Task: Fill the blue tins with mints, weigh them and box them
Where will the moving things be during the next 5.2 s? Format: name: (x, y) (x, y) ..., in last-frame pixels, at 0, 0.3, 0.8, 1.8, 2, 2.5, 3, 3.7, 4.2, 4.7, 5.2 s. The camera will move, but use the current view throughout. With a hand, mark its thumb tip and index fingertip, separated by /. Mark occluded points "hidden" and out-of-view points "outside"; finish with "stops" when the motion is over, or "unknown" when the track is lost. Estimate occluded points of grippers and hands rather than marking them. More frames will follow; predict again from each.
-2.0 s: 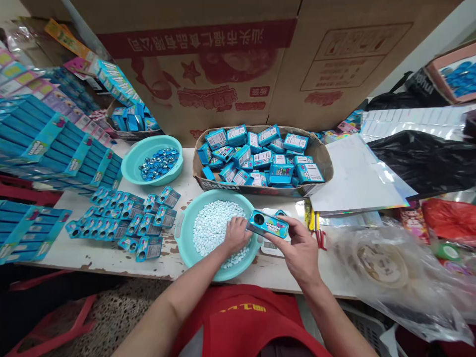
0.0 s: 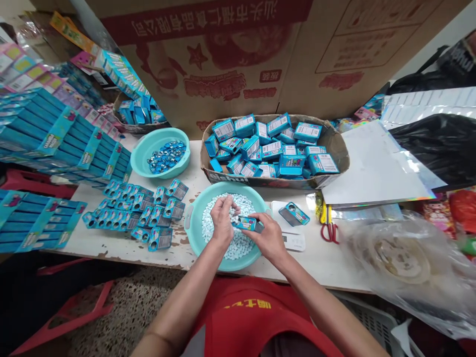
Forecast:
blue mint tin: (246, 224) (249, 222) (247, 228) (329, 265) (329, 256) (333, 256) (333, 256) (326, 250) (327, 254) (327, 257) (313, 232)
blue mint tin: (294, 214) (294, 214) (294, 214) (294, 214) (297, 214) (283, 237) (290, 230) (294, 215) (298, 215) (250, 199) (221, 227)
left hand: (231, 196)/(232, 204) (231, 194)/(231, 202) (233, 195)/(229, 202) (266, 210)/(269, 204) (291, 214)/(297, 205) (260, 202)/(272, 207) (244, 212)/(246, 215) (246, 211)/(245, 205) (296, 219)/(304, 199) (253, 204)/(247, 188) (220, 227)/(217, 214)
right hand: (243, 229)/(247, 218) (242, 228)/(245, 217) (243, 231)/(246, 221) (327, 269)/(335, 266) (329, 261)/(339, 261) (281, 238)/(282, 230) (286, 235)/(289, 224) (321, 247)/(328, 240) (336, 275)/(341, 272) (321, 254)/(329, 253) (310, 232)/(319, 228)

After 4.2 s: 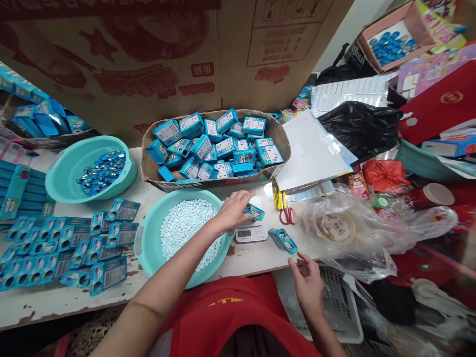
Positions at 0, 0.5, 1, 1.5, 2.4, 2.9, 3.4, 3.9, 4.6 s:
blue mint tin: (283, 240) (284, 243) (268, 225) (243, 215) (247, 204) stops
blue mint tin: (254, 211) (201, 208) (177, 244) (176, 241) (180, 239) (208, 247) (225, 247) (212, 241) (140, 210)
left hand: (251, 216)/(256, 195) (201, 214)/(194, 198) (172, 247)/(168, 233) (174, 242)/(169, 231) (180, 237)/(173, 228) (208, 249)/(206, 233) (197, 248)/(200, 251) (192, 243)/(199, 238) (134, 211)/(127, 206)
right hand: (291, 258)/(296, 253) (278, 242)/(287, 237) (265, 226)/(274, 219) (242, 218)/(250, 208) (242, 241)/(240, 236) (226, 262)/(232, 237) (221, 259)/(227, 245) (204, 251)/(212, 237) (245, 204)/(253, 196)

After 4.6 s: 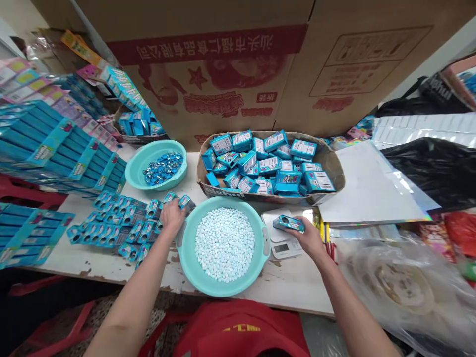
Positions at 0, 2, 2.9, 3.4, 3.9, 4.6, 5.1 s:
blue mint tin: (318, 181) (318, 181) (318, 181) (315, 179) (315, 185) (284, 257) (277, 287)
right hand: (286, 224)/(294, 217) (250, 257)/(260, 238) (248, 248)/(250, 232) (301, 181)/(315, 169) (317, 184)/(318, 182) (291, 245)/(286, 238) (300, 252)/(264, 246)

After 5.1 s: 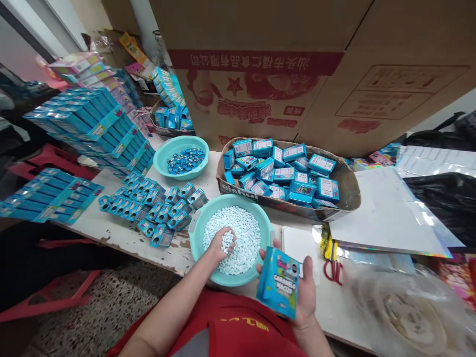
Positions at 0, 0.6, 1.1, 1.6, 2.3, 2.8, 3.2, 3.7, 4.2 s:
blue mint tin: (280, 283) (272, 266) (248, 242) (249, 243) (251, 241) (253, 242) (255, 240) (259, 236) (250, 238)
left hand: (230, 229)/(231, 232) (219, 226)/(220, 230) (236, 209)/(236, 215) (240, 208)/(238, 214) (244, 211)/(243, 218) (248, 214)/(247, 218) (246, 213)/(250, 216) (249, 256)/(242, 243) (235, 229)/(231, 232)
right hand: (308, 255)/(273, 243) (292, 248)/(265, 236) (243, 246)/(248, 235) (243, 245)/(248, 236) (246, 244)/(252, 235) (247, 245)/(251, 236) (250, 245)/(256, 235) (254, 237)/(261, 231) (246, 241)/(251, 234)

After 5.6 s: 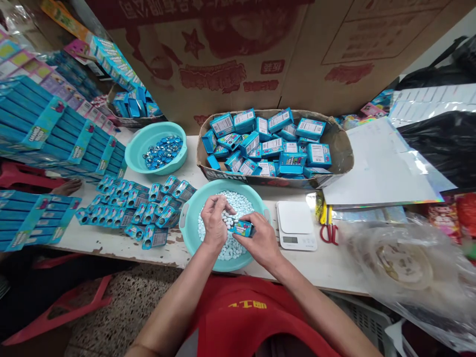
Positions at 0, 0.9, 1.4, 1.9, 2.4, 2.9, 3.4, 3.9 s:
blue mint tin: (241, 228) (242, 226) (242, 223) (287, 224) (300, 215) stops
blue mint tin: hidden hidden hidden hidden (277, 165) (263, 187) (250, 222) (255, 216)
left hand: (225, 196)/(227, 202) (225, 198)/(228, 207) (230, 199)/(234, 210) (236, 206)/(235, 204) (284, 172)/(289, 163) (251, 182)/(257, 183) (240, 233)/(239, 221) (249, 244)/(248, 242)
right hand: (238, 229)/(240, 220) (239, 229)/(243, 220) (240, 227)/(243, 218) (289, 227)/(294, 217) (303, 219)/(313, 211) (295, 230)/(303, 219) (254, 231)/(263, 220) (253, 221)/(262, 212)

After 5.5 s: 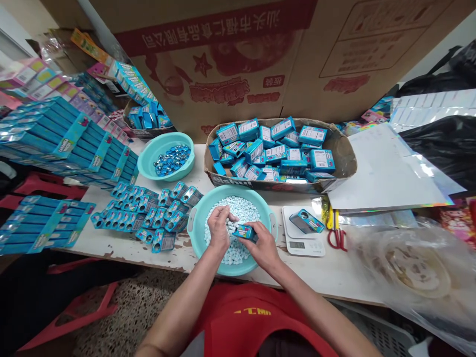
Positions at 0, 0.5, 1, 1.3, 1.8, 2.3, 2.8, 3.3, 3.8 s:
blue mint tin: (244, 232) (245, 233) (258, 227) (251, 222) (245, 230) (243, 231) (245, 225) stops
left hand: (229, 207)/(229, 212) (234, 208)/(235, 212) (227, 226)/(222, 225) (249, 248)/(244, 236) (228, 212)/(224, 213) (227, 201)/(225, 207) (227, 198)/(227, 206) (230, 198)/(232, 209) (229, 196)/(228, 209)
right hand: (241, 238)/(242, 228) (244, 238)/(245, 227) (254, 234)/(259, 223) (248, 226)/(253, 217) (244, 234)/(245, 226) (240, 235)/(241, 225) (243, 233)/(244, 223) (244, 232)/(244, 222) (244, 233)/(248, 223)

